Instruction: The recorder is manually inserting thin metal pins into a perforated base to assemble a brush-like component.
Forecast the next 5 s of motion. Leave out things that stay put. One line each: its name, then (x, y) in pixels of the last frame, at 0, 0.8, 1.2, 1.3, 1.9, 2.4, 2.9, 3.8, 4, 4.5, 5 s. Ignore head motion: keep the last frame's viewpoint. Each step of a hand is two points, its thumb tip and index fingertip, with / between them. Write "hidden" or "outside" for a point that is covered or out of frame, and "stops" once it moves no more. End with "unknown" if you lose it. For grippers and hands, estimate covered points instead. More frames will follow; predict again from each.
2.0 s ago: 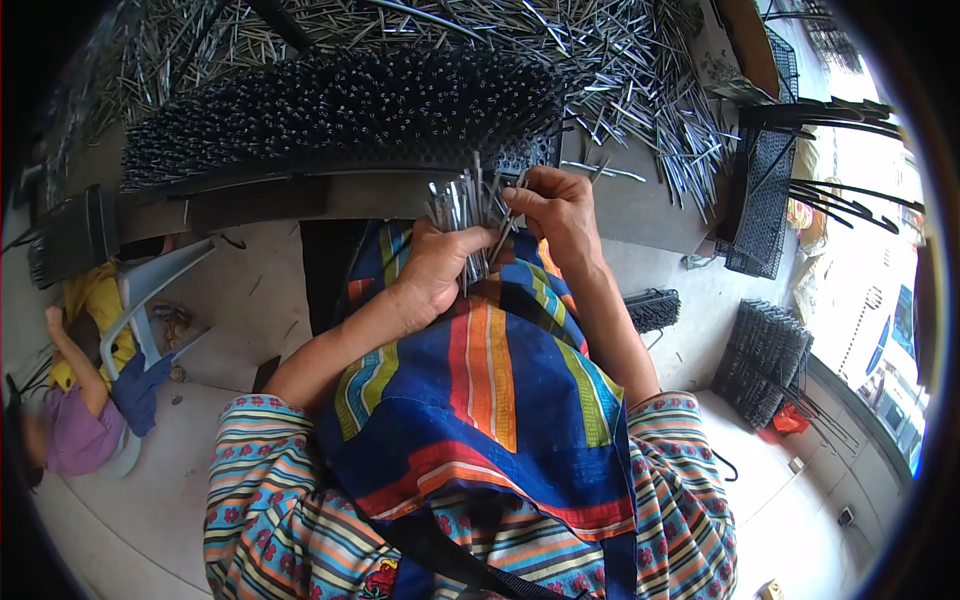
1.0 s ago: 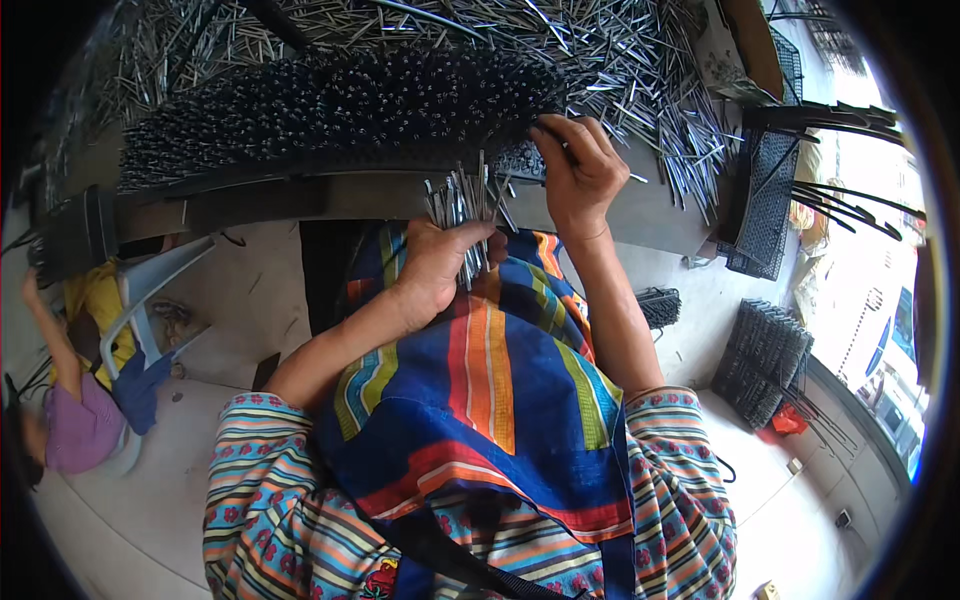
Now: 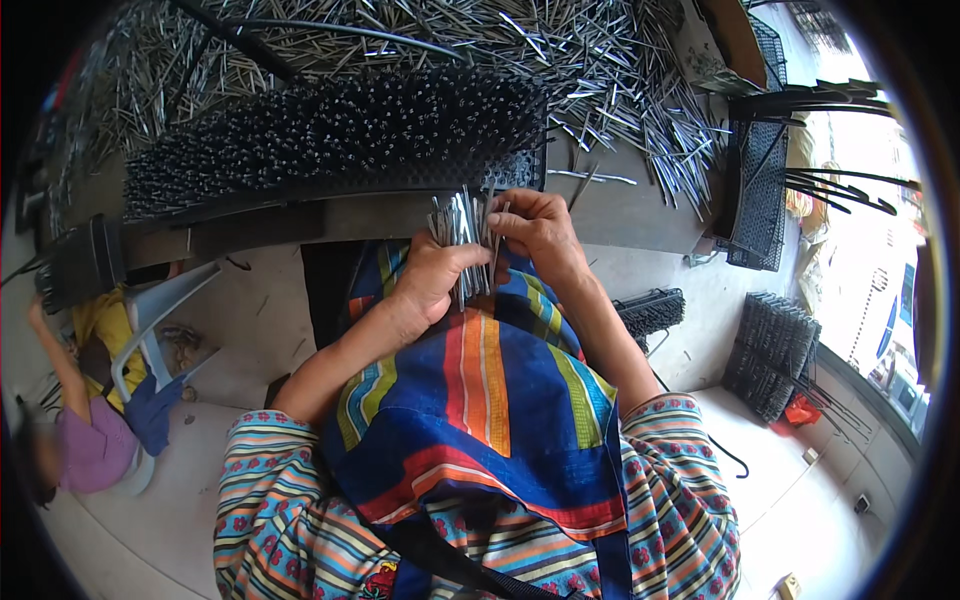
bundle of thin metal pins: (465, 235) (454, 247) (459, 267) (456, 259) (457, 232) (446, 235) (437, 231) (444, 225) stops
left hand: (491, 253)/(496, 230) (482, 267)/(481, 255) (482, 289)/(486, 277) (480, 279)/(482, 268) (480, 253)/(481, 243) (479, 249)/(481, 234) (465, 238)/(470, 238) (466, 233)/(469, 228) (466, 233)/(471, 228) (466, 232)/(474, 227) (474, 229)/(479, 217)
right hand: (489, 217)/(491, 217) (565, 151)/(567, 141) (573, 152)/(574, 142) (562, 153)/(565, 143) (547, 152)/(550, 135) (497, 212)/(501, 214) (518, 148)/(522, 141) (508, 143)/(506, 132) (508, 149)/(506, 137) (492, 145)/(490, 135) (495, 202)/(496, 194)

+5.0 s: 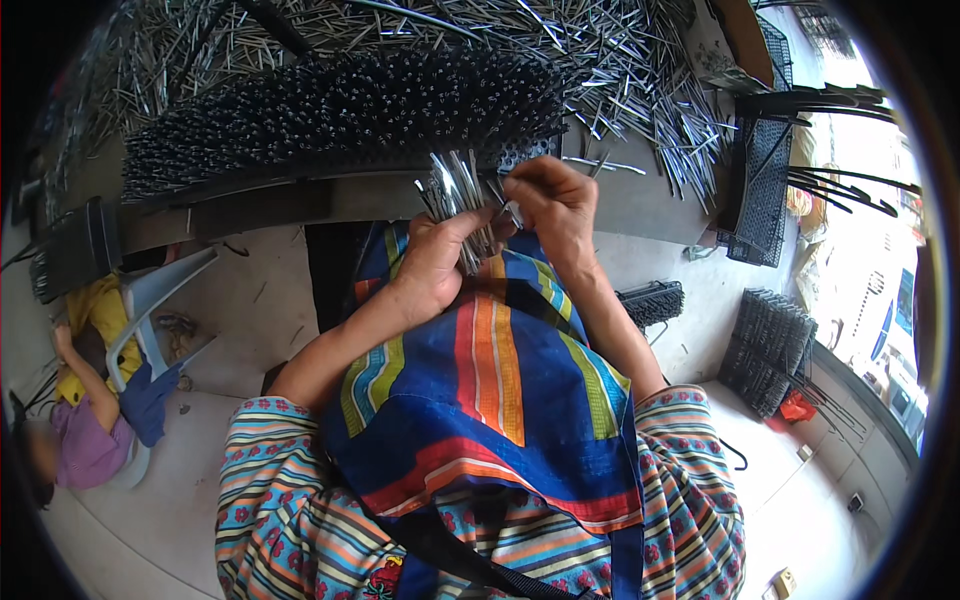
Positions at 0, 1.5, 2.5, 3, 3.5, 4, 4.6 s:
bundle of thin metal pins: (461, 202) (477, 219) (468, 212) stops
left hand: (487, 211)/(492, 200) (508, 235)/(510, 225) (491, 224)/(492, 216) stops
right hand: (509, 184)/(510, 177) (511, 192)/(514, 192) (561, 132)/(562, 124) (549, 140)/(551, 127) (545, 148)/(540, 116) (573, 160)/(570, 158) (568, 144)/(571, 131)

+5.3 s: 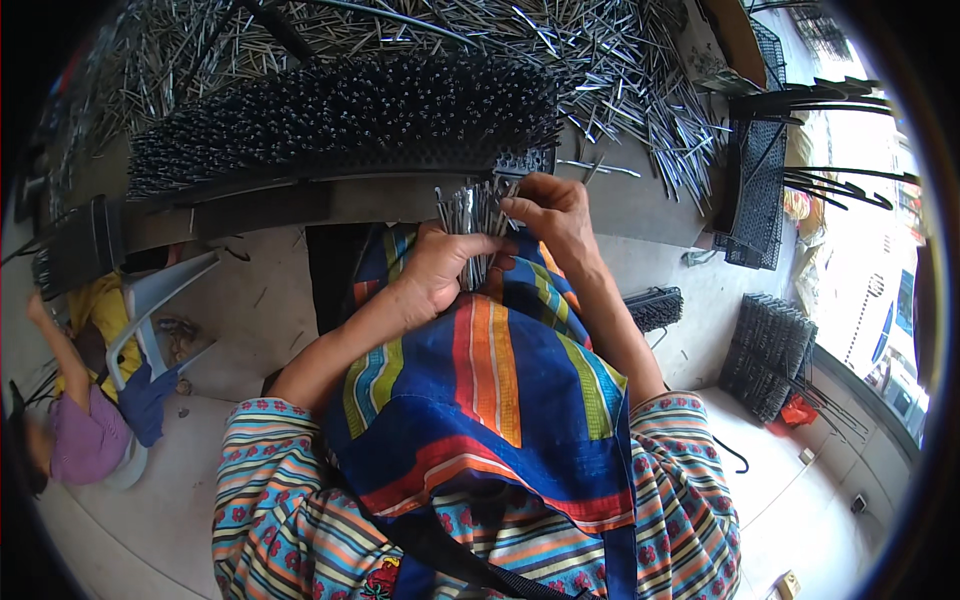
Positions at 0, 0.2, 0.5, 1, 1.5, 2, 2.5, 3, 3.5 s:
bundle of thin metal pins: (473, 225) (447, 220) (445, 225) (443, 225) (439, 223) (408, 237) (392, 230) (396, 225) (401, 225)
left hand: (498, 238)/(502, 227) (483, 224)/(485, 210) (469, 231)/(473, 221) (469, 230)/(473, 226) (465, 227)/(469, 221) (432, 236)/(436, 230) (418, 230)/(421, 222) (418, 220)/(423, 219) (424, 218)/(428, 217)
right hand: (508, 199)/(513, 194) (510, 188)/(512, 191) (536, 141)/(532, 131) (519, 145)/(519, 135) (501, 162)/(505, 151) (466, 148)/(468, 141) (437, 138)/(436, 126) (435, 163)/(432, 151) (426, 149)/(426, 137)

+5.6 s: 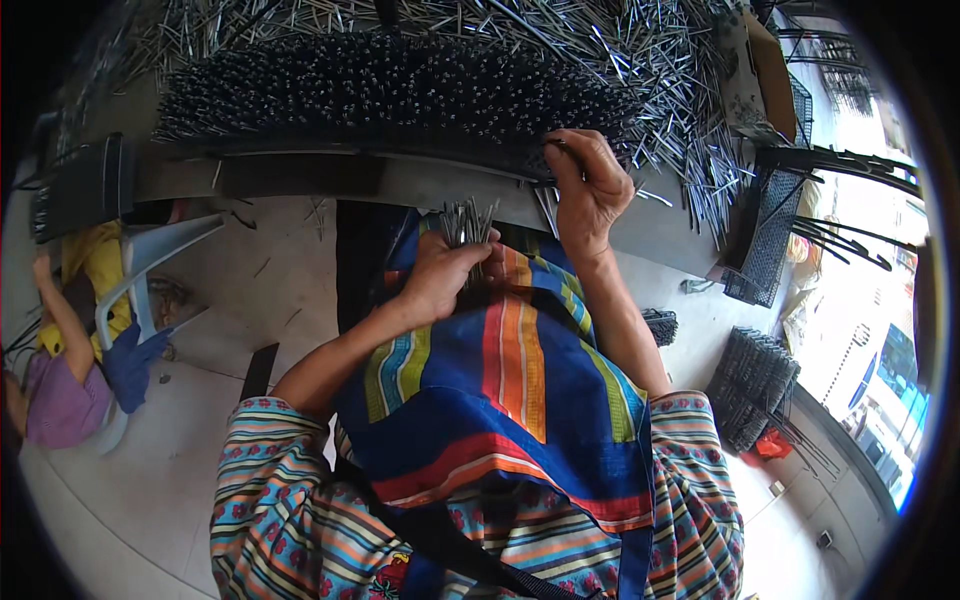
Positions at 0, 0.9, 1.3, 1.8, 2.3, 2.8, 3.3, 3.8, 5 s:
bundle of thin metal pins: (470, 235) (463, 217) (479, 223) (486, 237) (498, 221) (497, 230) (496, 231) (499, 238) (512, 223)
left hand: (485, 245)/(494, 237) (486, 221)/(492, 214) (507, 228)/(518, 218) (510, 248)/(512, 241) (520, 228)/(527, 225) (516, 241)/(520, 237) (524, 237)/(528, 231) (516, 248)/(522, 238) (529, 236)/(535, 223)
right hand: (550, 150)/(550, 140) (534, 164)/(533, 123) (521, 201)/(519, 191) (579, 149)/(581, 142) (576, 147)/(577, 141) (562, 153)/(562, 141) (531, 204)/(537, 198) (602, 158)/(604, 152) (568, 163)/(573, 154)

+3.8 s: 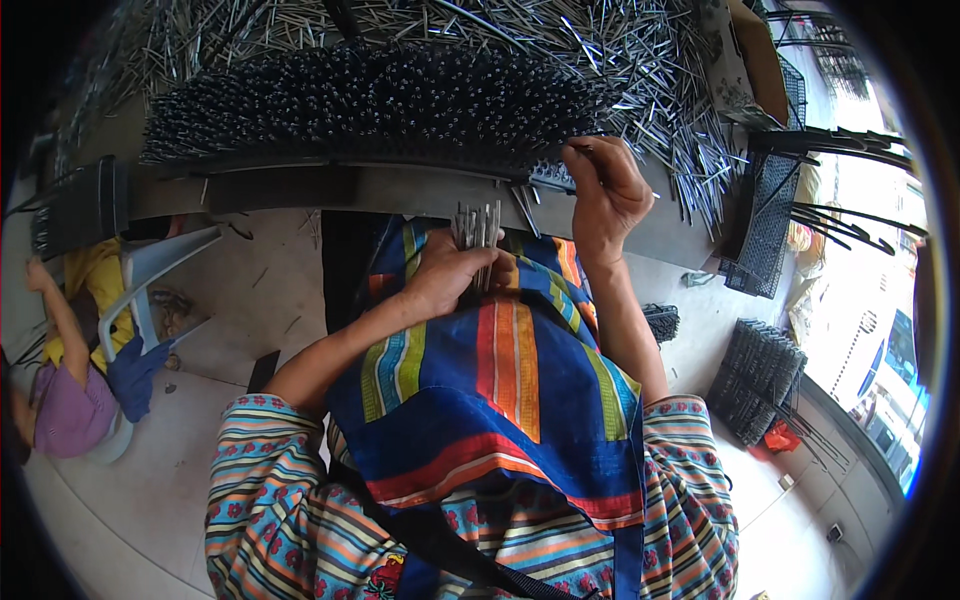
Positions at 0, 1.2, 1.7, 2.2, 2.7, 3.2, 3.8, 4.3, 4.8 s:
bundle of thin metal pins: (477, 240) (488, 224) (491, 222) (495, 226) (500, 224) (501, 223) (512, 228) (507, 245) (505, 223)
left hand: (494, 249)/(501, 239) (505, 236)/(511, 223) (519, 227)/(523, 216) (518, 236)/(522, 225) (522, 235)/(527, 226) (521, 236)/(529, 227) (532, 235)/(540, 223) (521, 258)/(529, 249) (528, 232)/(532, 229)
right hand: (573, 152)/(574, 146) (539, 159)/(543, 149) (554, 194)/(555, 201) (576, 153)/(582, 147) (563, 159)/(571, 147) (567, 158)/(574, 147) (544, 216)/(546, 222) (592, 164)/(599, 157) (579, 165)/(584, 151)

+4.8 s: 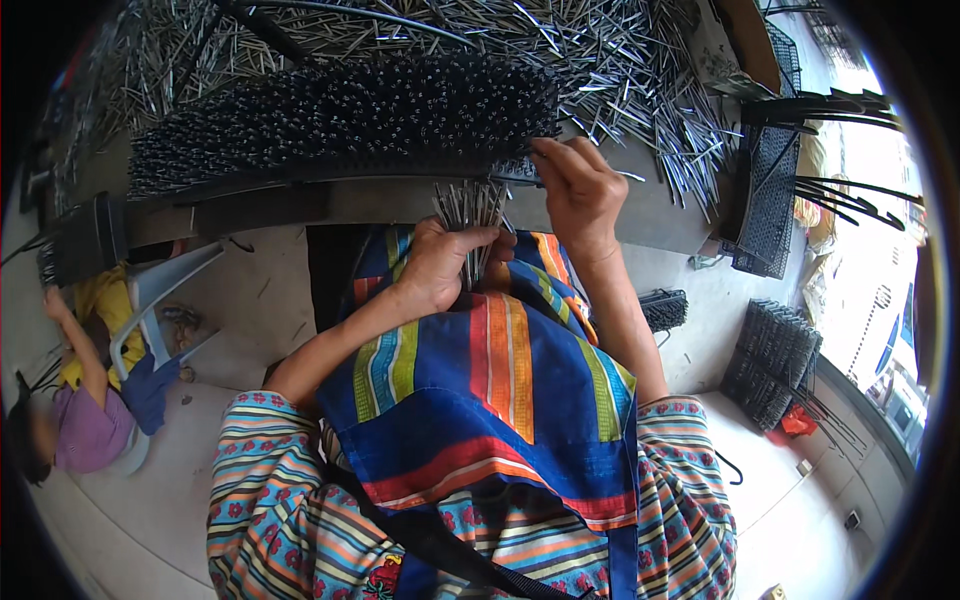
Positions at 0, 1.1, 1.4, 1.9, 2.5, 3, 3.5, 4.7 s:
left hand: (496, 230)/(500, 227) (484, 250)/(492, 239) (487, 247)/(494, 241) (489, 247)/(493, 239) (484, 234)/(486, 220) (495, 236)/(503, 218) (489, 235)/(497, 226) (500, 226)/(506, 218)
right hand: (541, 156)/(544, 141) (542, 150)/(546, 141) (529, 162)/(535, 151) (516, 189)/(522, 178) (503, 158)/(500, 142) (511, 202)/(512, 197) (561, 163)/(563, 154) (541, 164)/(544, 147)

